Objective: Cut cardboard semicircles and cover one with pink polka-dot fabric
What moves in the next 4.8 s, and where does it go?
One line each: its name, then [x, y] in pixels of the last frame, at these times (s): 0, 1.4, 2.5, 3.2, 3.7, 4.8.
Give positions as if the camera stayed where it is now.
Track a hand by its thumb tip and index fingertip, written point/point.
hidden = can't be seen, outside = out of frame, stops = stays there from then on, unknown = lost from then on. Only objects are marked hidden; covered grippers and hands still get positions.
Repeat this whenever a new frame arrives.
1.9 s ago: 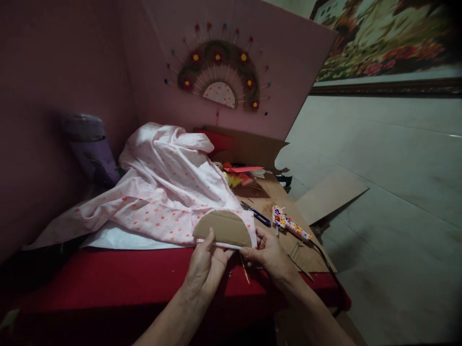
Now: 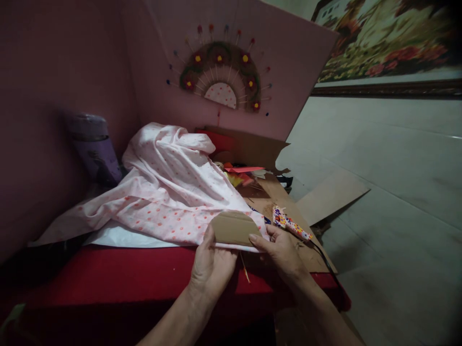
brown cardboard semicircle: [234, 229] [229, 231] [224, 235] [218, 236] [211, 231] [203, 230]
dark blue thread snips: [261, 216] [261, 216] [261, 216] [261, 216] [263, 222] [271, 252]
left hand: [215, 223]/[224, 212] [214, 230]/[219, 215] [222, 232]/[217, 217] [213, 233]/[210, 218] [204, 229]/[204, 214] [197, 228]/[194, 212]
right hand: [249, 234]/[249, 232] [247, 237]/[248, 238] [242, 242]/[243, 242] [267, 217]/[262, 213] unknown

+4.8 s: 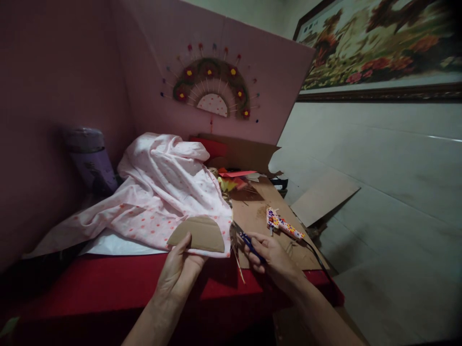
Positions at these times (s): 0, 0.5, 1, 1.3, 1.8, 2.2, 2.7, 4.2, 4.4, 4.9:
dark blue thread snips: [248, 243] [243, 260] [238, 265] [235, 263] [234, 258] [234, 256] [235, 261] [240, 269] [238, 266] [237, 265]
right hand: [249, 237]/[244, 243] [245, 250]/[235, 264] [237, 247]/[232, 264] [233, 246]/[232, 263] [234, 245]/[230, 263] [235, 245]/[229, 262] [234, 246]/[230, 263] [233, 242]/[230, 260] stops

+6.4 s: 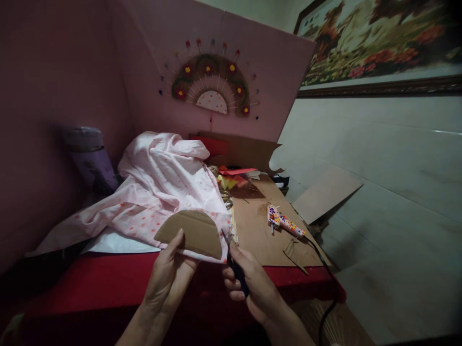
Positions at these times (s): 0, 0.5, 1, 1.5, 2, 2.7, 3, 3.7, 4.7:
brown cardboard semicircle: [191, 233] [192, 233] [192, 233] [192, 236] [191, 200] [196, 215] [200, 218] [199, 222] [192, 217]
pink polka-dot fabric: [163, 197] [164, 197] [164, 197] [163, 197] [158, 183] [161, 188] stops
dark blue thread snips: [236, 266] [236, 263] [233, 252] [235, 262] [246, 239] [234, 226] [228, 224] [230, 229] [228, 243]
left hand: [185, 232]/[182, 214] [186, 232]/[184, 215] [187, 233]/[184, 215] [186, 234]/[183, 216] [183, 193]/[186, 179] [194, 208]/[199, 202] [197, 212]/[202, 203] [188, 209]/[191, 205] [192, 211]/[192, 201]
right hand: [230, 241]/[227, 257] [231, 238]/[229, 254] [233, 237]/[229, 255] [231, 239]/[228, 256] [237, 227]/[240, 244] [224, 217]/[222, 232] [211, 221]/[215, 231] [209, 227]/[216, 235] [230, 226]/[219, 238]

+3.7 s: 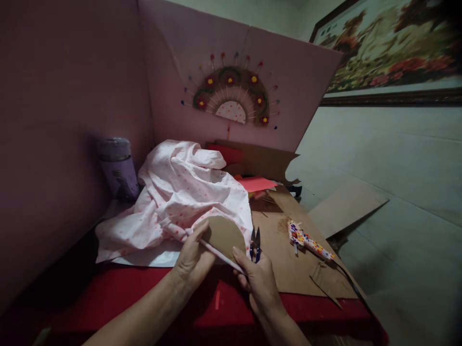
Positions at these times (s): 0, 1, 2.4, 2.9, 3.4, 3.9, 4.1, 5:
brown cardboard semicircle: [222, 237] [215, 231] [213, 228] [212, 228] [214, 229] stops
dark blue thread snips: [256, 248] [254, 263] [252, 268] [251, 266] [251, 266] [251, 263] [250, 263] [250, 258]
left hand: [211, 222]/[214, 218] [215, 225]/[215, 214] stops
right hand: [233, 245]/[239, 252] [257, 245]/[242, 256] [250, 246]/[244, 259] [251, 246]/[245, 259] [249, 243]/[243, 256] [250, 241]/[245, 256] [249, 242]/[244, 255] [254, 239]/[247, 257]

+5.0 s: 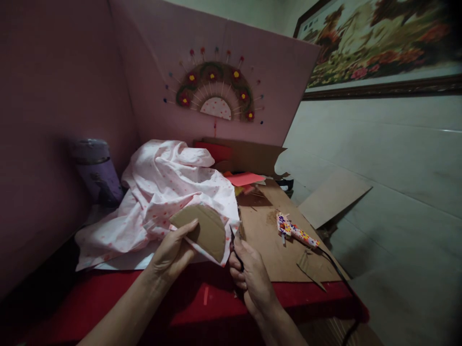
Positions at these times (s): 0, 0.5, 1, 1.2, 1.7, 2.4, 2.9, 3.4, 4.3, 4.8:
dark blue thread snips: [236, 253] [240, 254] [241, 256] [242, 257] [243, 253] [242, 253] [241, 253] [242, 253] stops

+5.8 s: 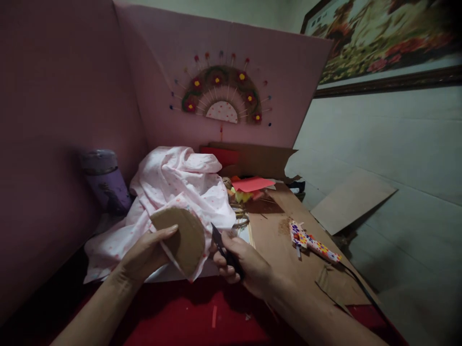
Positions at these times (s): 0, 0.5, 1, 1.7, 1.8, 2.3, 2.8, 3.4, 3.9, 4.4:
brown cardboard semicircle: [181, 239] [179, 237] [183, 239] [186, 241] [186, 241] [186, 242] [184, 242] [188, 246] stops
left hand: [180, 227]/[187, 215] [176, 226]/[184, 214] [181, 229]/[188, 220] [183, 231]/[192, 222] [183, 231]/[191, 222] [184, 231]/[191, 223] [182, 231]/[189, 219] [186, 235]/[193, 229] [186, 237]/[194, 229] [187, 239]/[197, 233]
right hand: [223, 229]/[214, 250] [217, 225]/[216, 244] [222, 229]/[216, 254] [221, 231]/[220, 249] [221, 232]/[221, 248] [222, 231]/[222, 247] [219, 232]/[219, 248] [221, 232]/[222, 250] [221, 231]/[222, 251] [220, 232]/[225, 253]

